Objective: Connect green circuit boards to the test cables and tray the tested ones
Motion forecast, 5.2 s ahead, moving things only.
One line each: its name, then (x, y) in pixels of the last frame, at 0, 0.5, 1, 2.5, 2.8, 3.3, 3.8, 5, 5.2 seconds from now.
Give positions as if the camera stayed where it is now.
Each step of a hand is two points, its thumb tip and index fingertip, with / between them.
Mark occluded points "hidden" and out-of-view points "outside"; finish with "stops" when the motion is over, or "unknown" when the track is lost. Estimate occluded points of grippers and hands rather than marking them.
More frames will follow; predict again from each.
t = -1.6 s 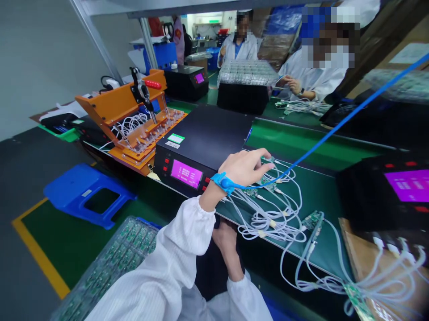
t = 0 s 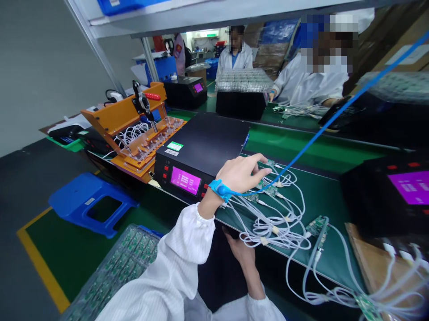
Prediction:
green circuit board: (251, 196) (251, 196) (251, 196) (251, 196) (251, 196) (251, 196) hidden (327, 191) (314, 185)
left hand: (272, 169)/(268, 165) (272, 170)/(268, 165) (272, 170)/(269, 165) (271, 169)/(268, 165) (271, 169)/(268, 165) (273, 171)/(267, 166) (270, 171)/(265, 166) (319, 219)/(292, 212) (329, 224)/(298, 214)
right hand: (226, 235)/(233, 227) (229, 236)/(233, 228) (235, 240)/(231, 231) (234, 237)/(234, 226) (231, 234)/(236, 230) (271, 201)/(267, 200) (261, 197)/(259, 191) (322, 181)/(311, 189) (301, 180)/(297, 188)

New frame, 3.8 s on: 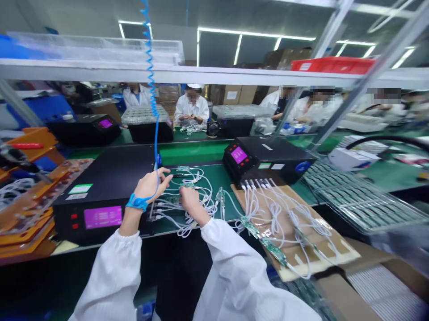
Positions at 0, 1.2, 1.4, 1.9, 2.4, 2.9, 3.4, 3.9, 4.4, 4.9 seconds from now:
green circuit board: hidden (200, 175) (194, 174) (202, 161) (185, 176) (189, 179) (198, 159) (206, 153) (198, 159) (190, 166)
green circuit board: (187, 188) (187, 188) (187, 188) (187, 188) (188, 186) (188, 183) (193, 166) (205, 155) (198, 161) (190, 167)
left hand: (172, 176)/(171, 174) (195, 191)/(191, 195) (200, 191)/(194, 194) (179, 191)/(178, 194) (180, 186)/(177, 186) (187, 178)/(188, 186) (195, 178)/(197, 181) (191, 183)/(192, 192) (179, 191)/(177, 190) (177, 188)/(176, 187)
right hand: (182, 197)/(181, 193) (196, 170)/(194, 177) (188, 174)/(189, 180) (196, 161)/(195, 162) (184, 183)/(184, 179) (191, 181)/(183, 178) (191, 159)/(194, 161) (200, 150)/(204, 152) (174, 174)/(171, 172) (176, 178)/(171, 178)

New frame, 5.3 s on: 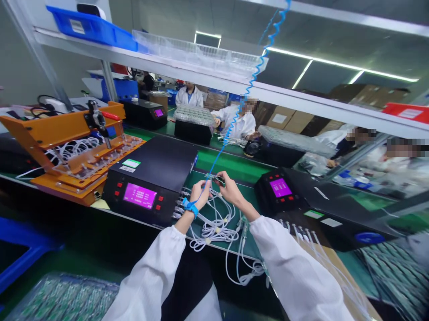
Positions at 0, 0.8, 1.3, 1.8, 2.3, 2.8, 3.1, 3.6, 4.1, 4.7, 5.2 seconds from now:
green circuit board: (218, 180) (217, 182) (240, 173) (236, 174) (230, 175) (247, 173) (232, 174) (213, 174) (220, 175) (230, 171) (241, 167)
green circuit board: (217, 181) (218, 184) (240, 174) (236, 175) (229, 176) (245, 175) (230, 175) (212, 174) (220, 176) (229, 173) (241, 169)
green circuit board: (213, 179) (214, 185) (224, 186) (226, 183) (226, 181) (243, 177) (229, 177) (211, 176) (219, 177) (228, 174) (239, 170)
green circuit board: (212, 176) (212, 176) (212, 176) (212, 176) (212, 176) (212, 176) (212, 176) (212, 176) (213, 175) (219, 182) (234, 176)
left hand: (211, 179)/(210, 184) (218, 180)/(218, 189) (222, 188)/(220, 186) (220, 184)/(222, 191) (221, 185)/(224, 189) (209, 187)/(208, 185) (211, 189)/(208, 185) (211, 190)/(211, 188) (213, 176)/(211, 177) (218, 183)/(216, 188) (232, 182)/(231, 183)
right hand: (217, 183)/(214, 176) (221, 186)/(214, 181) (232, 168)/(234, 170) (230, 173)/(229, 174) (224, 174)/(229, 174) (244, 168)/(249, 170) (226, 170)/(230, 171) (212, 179)/(211, 174) (220, 179)/(216, 176) (228, 185)/(224, 185) (233, 167)/(234, 169)

